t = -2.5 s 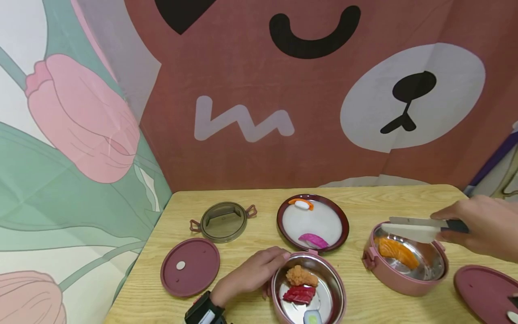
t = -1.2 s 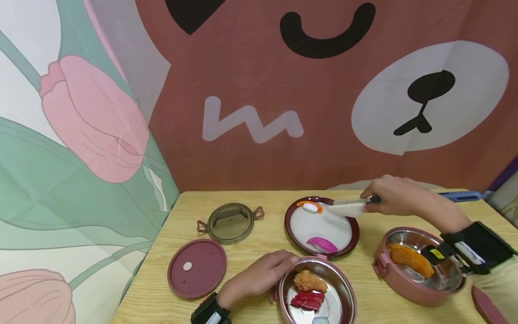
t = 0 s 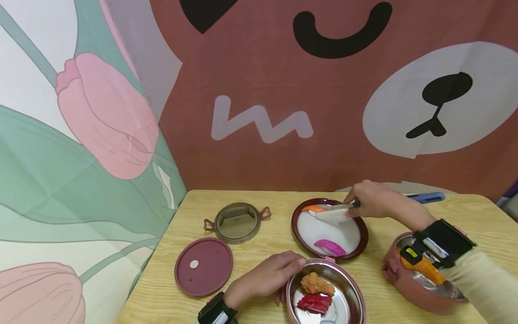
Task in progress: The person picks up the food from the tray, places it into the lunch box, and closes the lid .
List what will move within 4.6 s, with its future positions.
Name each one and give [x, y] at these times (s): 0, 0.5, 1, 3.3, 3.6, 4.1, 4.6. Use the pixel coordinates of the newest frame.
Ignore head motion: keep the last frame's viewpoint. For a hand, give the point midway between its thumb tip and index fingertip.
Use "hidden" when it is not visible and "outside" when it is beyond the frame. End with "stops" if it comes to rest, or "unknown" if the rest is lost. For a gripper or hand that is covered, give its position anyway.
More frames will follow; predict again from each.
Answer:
blue and white tongs: [366, 204] [368, 205] [397, 206] hidden [515, 270] [507, 272] [515, 257]
orange salmon sushi: [315, 211] [315, 212] [327, 207] hidden [419, 264] [418, 268] [418, 273]
right hand: [347, 213] [349, 215] [368, 213] unknown

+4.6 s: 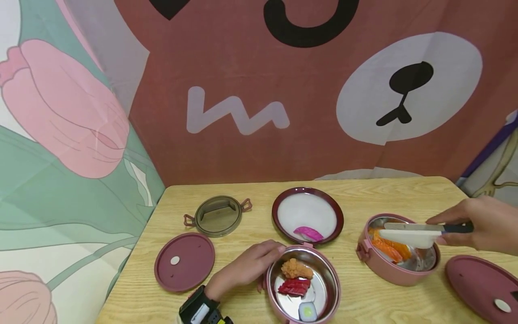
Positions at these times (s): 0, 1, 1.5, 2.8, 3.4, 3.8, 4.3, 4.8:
blue and white tongs: [468, 230] [418, 222] [385, 223] [373, 223] [404, 218] [429, 216] [462, 221] [479, 246]
magenta sushi piece: [308, 234] [308, 234] [308, 234] [309, 228] [328, 218] [348, 213] [375, 215] [387, 241]
right hand: [436, 234] [387, 230] [357, 233] [347, 232] [374, 225] [398, 221] [433, 226] [450, 248]

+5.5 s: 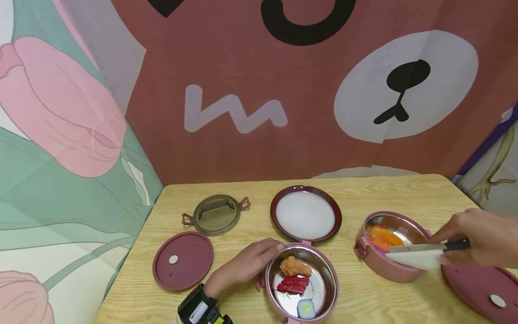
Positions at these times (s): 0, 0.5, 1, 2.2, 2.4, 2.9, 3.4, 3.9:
blue and white tongs: [466, 247] [468, 245] [461, 230] [380, 203] [368, 204] [351, 202] [347, 202] [345, 205]
right hand: [440, 255] [439, 247] [429, 231] [353, 209] [344, 209] [332, 212] stops

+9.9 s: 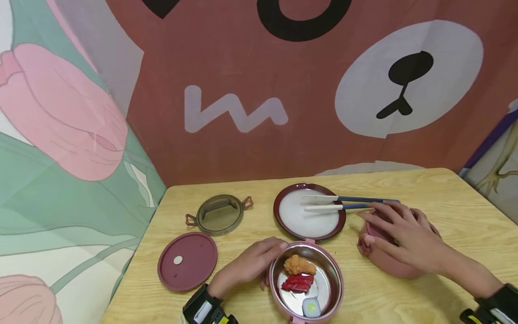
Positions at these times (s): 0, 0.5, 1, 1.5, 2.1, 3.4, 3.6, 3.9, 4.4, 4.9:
maroon lid with white valve: [188, 261] [188, 261] [188, 261] [188, 261] [188, 261] [213, 257] [226, 254] [252, 254] [285, 267] [294, 262]
left hand: [291, 250] [290, 250] [290, 249] [284, 247] [199, 227] [207, 230] [219, 228] [240, 228] [271, 239] [279, 240]
right hand: [366, 228] [362, 220] [357, 224] [360, 224] [389, 195] [372, 211] [370, 212] [366, 215] [348, 221] [333, 241]

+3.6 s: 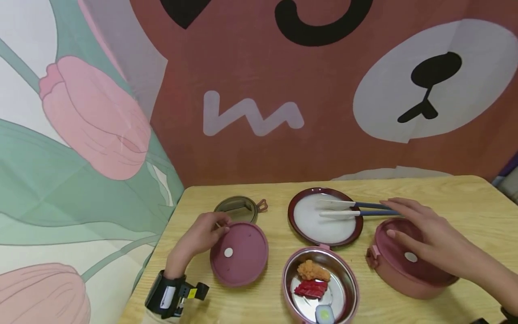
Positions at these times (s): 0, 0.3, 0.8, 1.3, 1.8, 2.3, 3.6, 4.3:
maroon lid with white valve: [240, 255] [265, 256] [298, 272] [307, 267] [324, 284] [326, 285] stops
left hand: [233, 229] [254, 230] [284, 243] [293, 243] [310, 248] [314, 247] [324, 249] [327, 272]
right hand: [388, 220] [384, 223] [365, 228] [348, 248] [342, 245] [337, 256] [329, 267] [328, 282]

